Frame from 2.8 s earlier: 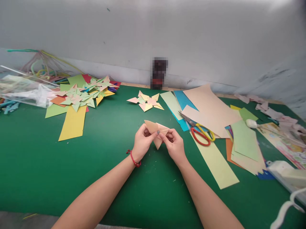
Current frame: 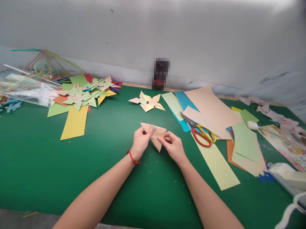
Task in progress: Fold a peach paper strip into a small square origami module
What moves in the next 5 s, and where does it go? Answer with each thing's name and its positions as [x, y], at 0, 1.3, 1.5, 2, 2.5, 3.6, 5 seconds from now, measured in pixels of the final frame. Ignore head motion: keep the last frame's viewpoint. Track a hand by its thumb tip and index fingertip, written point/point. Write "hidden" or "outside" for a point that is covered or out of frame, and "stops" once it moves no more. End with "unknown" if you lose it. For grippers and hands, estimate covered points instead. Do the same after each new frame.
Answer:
folded peach paper: [155, 134] [159, 131] [161, 129] [159, 131] [155, 134] [158, 140] [158, 146]
left hand: [155, 128]/[155, 129] [158, 130]/[156, 128] [157, 130]/[155, 127] [156, 129]/[151, 132] [159, 131]/[158, 130] [163, 137]/[163, 135] [165, 143]/[165, 143]
right hand: [159, 138]/[161, 139] [162, 135]/[163, 136] [163, 134]/[164, 135] [162, 136]/[163, 136] [158, 138]/[159, 140] [164, 136]/[168, 147] [165, 142]/[173, 152]

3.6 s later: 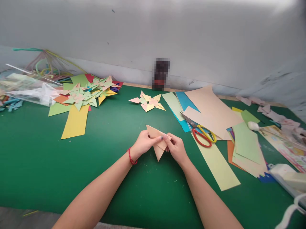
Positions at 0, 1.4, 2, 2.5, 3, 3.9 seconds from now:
folded peach paper: [158, 140] [159, 146] [159, 146] [158, 145] [157, 145] [161, 152]
left hand: [164, 137]/[163, 135] [166, 143]/[165, 143] [165, 143]/[165, 143] [164, 142]/[165, 141] [163, 142]/[164, 141] [167, 149]/[159, 150]
right hand: [164, 136]/[168, 146] [165, 141]/[174, 152] [165, 144]/[172, 156] [166, 143]/[170, 154] [166, 142]/[172, 153] [164, 142]/[173, 150]

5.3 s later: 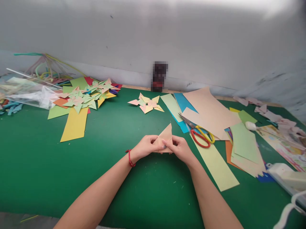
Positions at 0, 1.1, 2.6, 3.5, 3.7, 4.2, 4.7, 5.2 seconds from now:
folded peach paper: [165, 141] [167, 138] [167, 136] [166, 136] [166, 136] [159, 126] [165, 131] [163, 132]
left hand: [165, 145]/[161, 148] [167, 146]/[164, 147] [166, 143]/[167, 144] [166, 143]/[167, 146] [165, 143]/[165, 144] [156, 134]/[157, 135] [158, 140]/[163, 127] [158, 135]/[158, 129]
right hand: [164, 141]/[163, 144] [166, 139]/[166, 143] [166, 138]/[169, 145] [166, 138]/[169, 145] [165, 139]/[168, 146] [166, 135]/[163, 129] [167, 134]/[163, 131] [168, 133]/[164, 131]

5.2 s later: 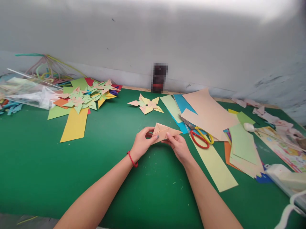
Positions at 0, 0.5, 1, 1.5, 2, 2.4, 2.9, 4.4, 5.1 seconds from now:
folded peach paper: [163, 132] [161, 138] [162, 138] [159, 134] [161, 138] [160, 139] [159, 135] [161, 134] [161, 133]
left hand: [158, 136]/[158, 130] [159, 140]/[158, 135] [159, 139]/[162, 135] [157, 136]/[156, 129] [157, 136]/[158, 130] [157, 135]/[158, 129] [159, 136]/[158, 130] [156, 135]/[157, 134] [160, 136]/[159, 130]
right hand: [168, 133]/[163, 131] [164, 136]/[160, 136] [165, 136]/[161, 134] [166, 135]/[162, 133] [166, 136]/[162, 135] [164, 138]/[161, 135] [162, 138]/[162, 136] [169, 134]/[170, 136] [169, 137]/[168, 137]

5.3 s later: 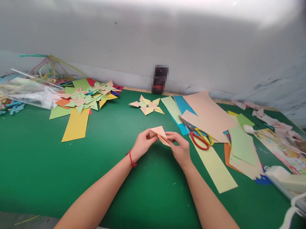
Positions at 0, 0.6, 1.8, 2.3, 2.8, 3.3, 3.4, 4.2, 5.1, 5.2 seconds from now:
left hand: [160, 137]/[159, 134] [156, 130]/[160, 130] [157, 134]/[157, 133] [157, 134]/[157, 136] [156, 134]/[156, 138] [160, 139]/[160, 139] [161, 140]/[162, 138] [161, 137]/[159, 135] [158, 134]/[157, 131] [157, 134]/[157, 132]

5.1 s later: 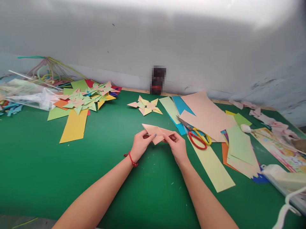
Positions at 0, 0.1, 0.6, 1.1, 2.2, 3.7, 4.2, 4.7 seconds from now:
folded peach paper: [157, 134] [157, 134] [157, 135] [154, 137] [159, 143] [158, 143] [159, 143] [160, 139]
left hand: [156, 134]/[156, 131] [155, 134]/[155, 132] [156, 133]/[156, 131] [156, 135]/[156, 134] [155, 140]/[157, 137] [156, 137]/[154, 140] stops
right hand: [165, 135]/[164, 135] [164, 136]/[163, 134] [161, 137]/[161, 136] [157, 140]/[157, 139] [160, 143]/[156, 139] [162, 138]/[160, 142] [163, 138]/[163, 142] [166, 135]/[165, 137]

